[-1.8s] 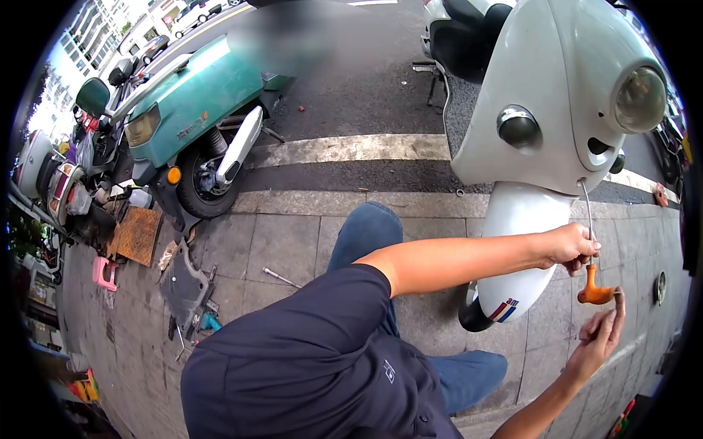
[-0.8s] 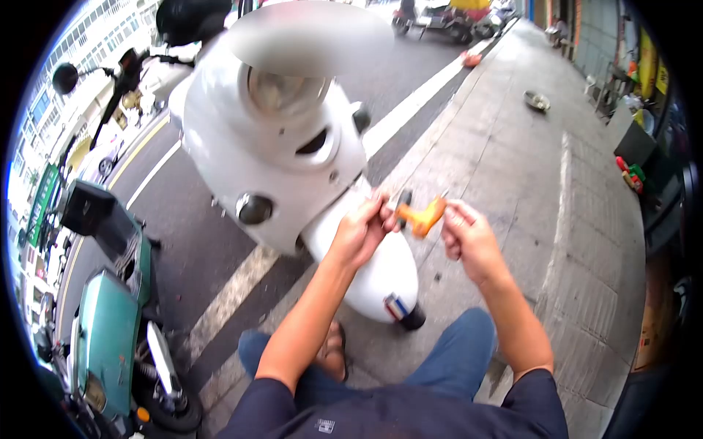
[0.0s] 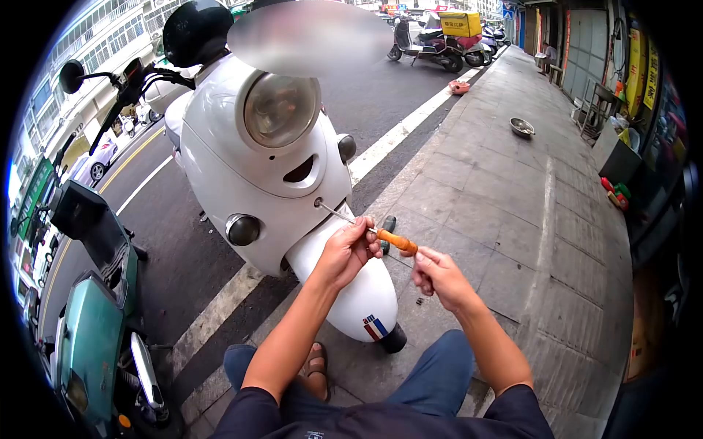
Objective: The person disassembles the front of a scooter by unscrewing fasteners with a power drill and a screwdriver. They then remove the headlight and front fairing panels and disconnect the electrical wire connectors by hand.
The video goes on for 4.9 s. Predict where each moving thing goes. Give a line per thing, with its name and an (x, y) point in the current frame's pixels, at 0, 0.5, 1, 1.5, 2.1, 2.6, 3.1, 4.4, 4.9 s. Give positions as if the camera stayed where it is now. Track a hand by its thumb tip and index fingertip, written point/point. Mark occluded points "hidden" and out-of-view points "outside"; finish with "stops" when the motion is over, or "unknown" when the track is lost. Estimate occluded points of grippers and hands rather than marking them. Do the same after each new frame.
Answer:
orange T-handle screwdriver: (379, 233) (378, 238) (381, 233) (384, 242) (337, 330) (295, 336) hidden (297, 354) (297, 354)
small silver screw: (319, 203) (319, 203) (319, 202) (319, 202) (339, 267) (327, 300) hidden hidden hidden
left hand: (358, 217)/(370, 225) (355, 218)/(364, 224) (352, 214)/(364, 220) (352, 220)/(364, 226) (347, 317)/(343, 318) (311, 331)/(304, 331) (286, 350)/(281, 353) (180, 120)/(185, 116) (177, 120)/(182, 112)
right hand: (414, 256)/(400, 253) (417, 255)/(407, 243) (405, 273)/(392, 262) (428, 266)/(419, 276) (365, 269)/(358, 262) (332, 293)/(333, 287) (411, 321)/(414, 322) (209, 81)/(212, 70) (206, 76)/(213, 65)

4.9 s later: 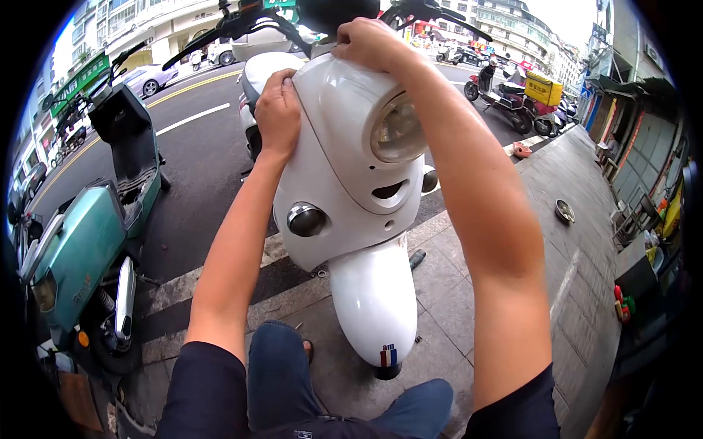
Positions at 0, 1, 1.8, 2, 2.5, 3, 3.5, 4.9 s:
white headlight panel: (376, 134) (360, 120) (340, 110) (341, 112) (351, 121) (387, 132) (387, 128) (404, 124)
left hand: (287, 80)/(294, 74) (401, 48)/(372, 49) (395, 49)/(388, 53) (402, 52)/(394, 57) (391, 39)/(382, 38) (384, 5)/(376, 18) (275, 80)/(268, 80) (295, 62)/(284, 54)
right hand: (336, 51)/(343, 43) (486, 159)/(480, 157) (478, 107)/(478, 108) (494, 102)/(498, 105) (454, 66)/(454, 63) (368, 49)/(369, 42) (316, 69)/(326, 52) (336, 32)/(359, 40)

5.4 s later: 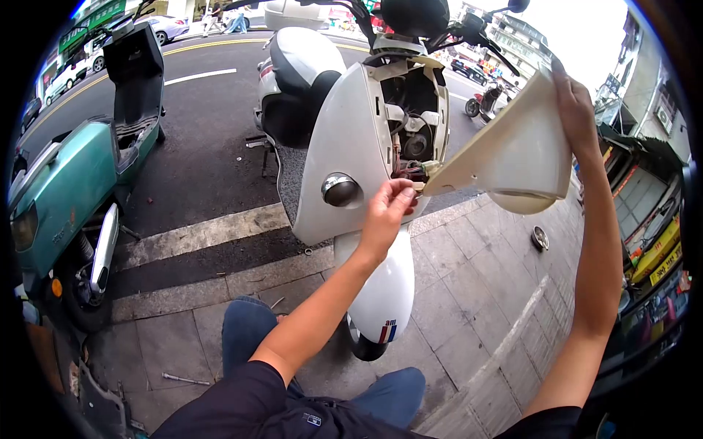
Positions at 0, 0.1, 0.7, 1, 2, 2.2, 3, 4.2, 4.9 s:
white headlight panel: (522, 154) (528, 185) (468, 292) (457, 310) (420, 340) (422, 337) (423, 337) (457, 304) (450, 288)
green wire connector: hidden (432, 191) (432, 191) (432, 191) (431, 202) (427, 204) (423, 208) (422, 191) (416, 205)
left hand: (406, 187)/(407, 183) (418, 201)/(420, 199) (434, 309)/(436, 279) (414, 330)/(431, 314) (410, 214)/(428, 197) (409, 209)/(423, 199) (410, 213)/(419, 201) (418, 195)/(419, 193) (413, 212)/(418, 203)
right hand: (554, 65)/(547, 98) (573, 104)/(565, 134) (538, 239)/(520, 254) (539, 271)/(522, 291) (423, 206)/(417, 210) (422, 205)/(418, 210) (420, 211)/(408, 212) (429, 219)/(422, 219) (424, 215)/(420, 220)

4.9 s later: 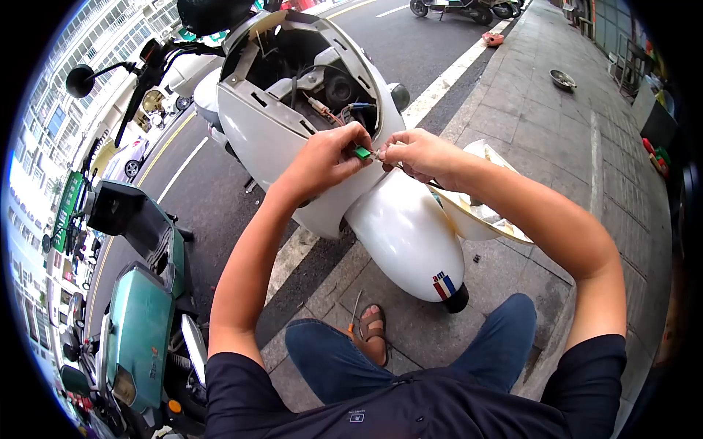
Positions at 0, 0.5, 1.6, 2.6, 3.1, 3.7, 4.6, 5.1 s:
white headlight panel: (481, 203) (487, 196) (534, 250) (545, 240) stops
green wire connector: (362, 153) (366, 157) (364, 116) stops
left hand: (366, 162)/(365, 148) (371, 167)/(368, 150) (281, 229)/(283, 220) (360, 354)/(358, 353) (256, 185)/(269, 179) (318, 304)/(315, 301) (332, 264)/(328, 253) (315, 283)/(309, 277)
right hand: (382, 155)/(384, 161) (375, 157)/(377, 160) (548, 190)/(548, 191) (475, 280)/(477, 273) (456, 233)/(452, 232) (472, 300)/(470, 300) (465, 245)/(470, 243) (432, 206)/(430, 196)

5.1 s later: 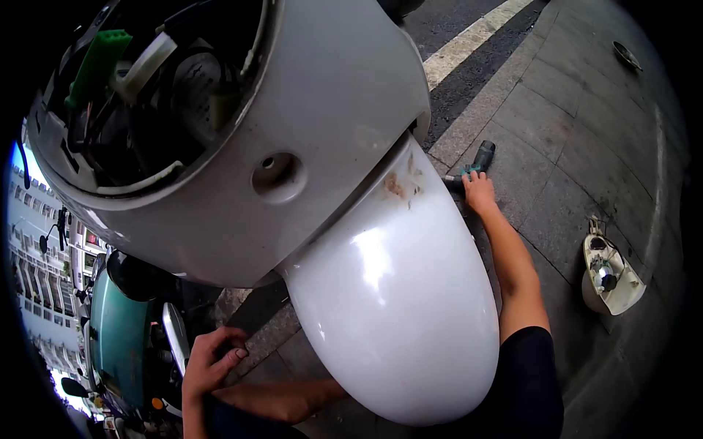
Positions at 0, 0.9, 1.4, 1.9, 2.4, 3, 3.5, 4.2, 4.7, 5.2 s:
teal cordless drill: (477, 168) (552, 200) (666, 279) hidden hidden hidden hidden hidden hidden hidden
left hand: (247, 353)/(242, 338) (249, 391)/(253, 370) (100, 303)/(100, 279) unknown
right hand: (466, 192)/(465, 178) (509, 270)/(510, 253) (643, 232)/(621, 225) unknown

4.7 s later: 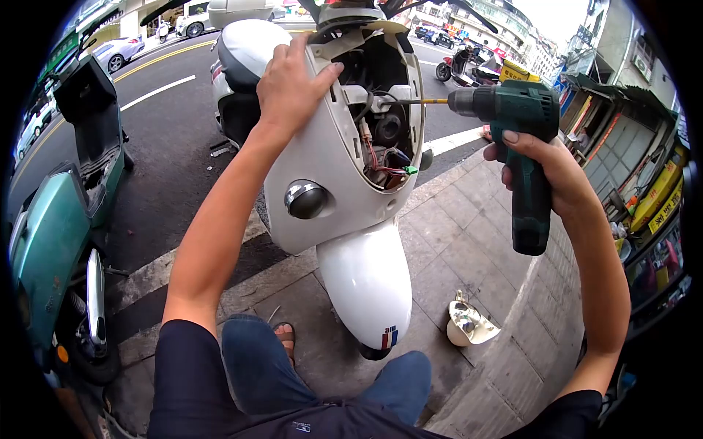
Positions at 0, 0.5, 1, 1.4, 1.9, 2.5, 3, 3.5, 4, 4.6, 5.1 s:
teal cordless drill: (521, 126) (533, 127) (568, 155) (542, 194) (546, 270) (451, 411) (437, 389) (437, 362) stops
white front fairing with turn signals: (341, 181) (341, 181) (341, 181) (341, 181) (341, 181) (341, 181) (336, 182) (339, 173) (345, 177) (348, 175) (354, 195)
left hand: (337, 67)/(305, 38) (337, 66)/(305, 38) (385, 109)/(396, 86) (386, 101)/(388, 101) (442, 147)/(442, 139) (249, 68)/(254, 56) (275, 84)/(268, 81) (295, 91)/(275, 96) (296, 104)/(275, 92) (318, 97)/(315, 85) (292, 146)/(284, 100)
right hand: (507, 132)/(497, 131) (514, 126)/(505, 131) (520, 141)/(506, 132) (481, 202)/(488, 180) (527, 271)/(514, 244) (458, 406)/(448, 404) (443, 384)/(431, 384) (435, 362)/(436, 362) (446, 256)/(440, 253) (378, 142)/(388, 133) (381, 156)/(393, 146)

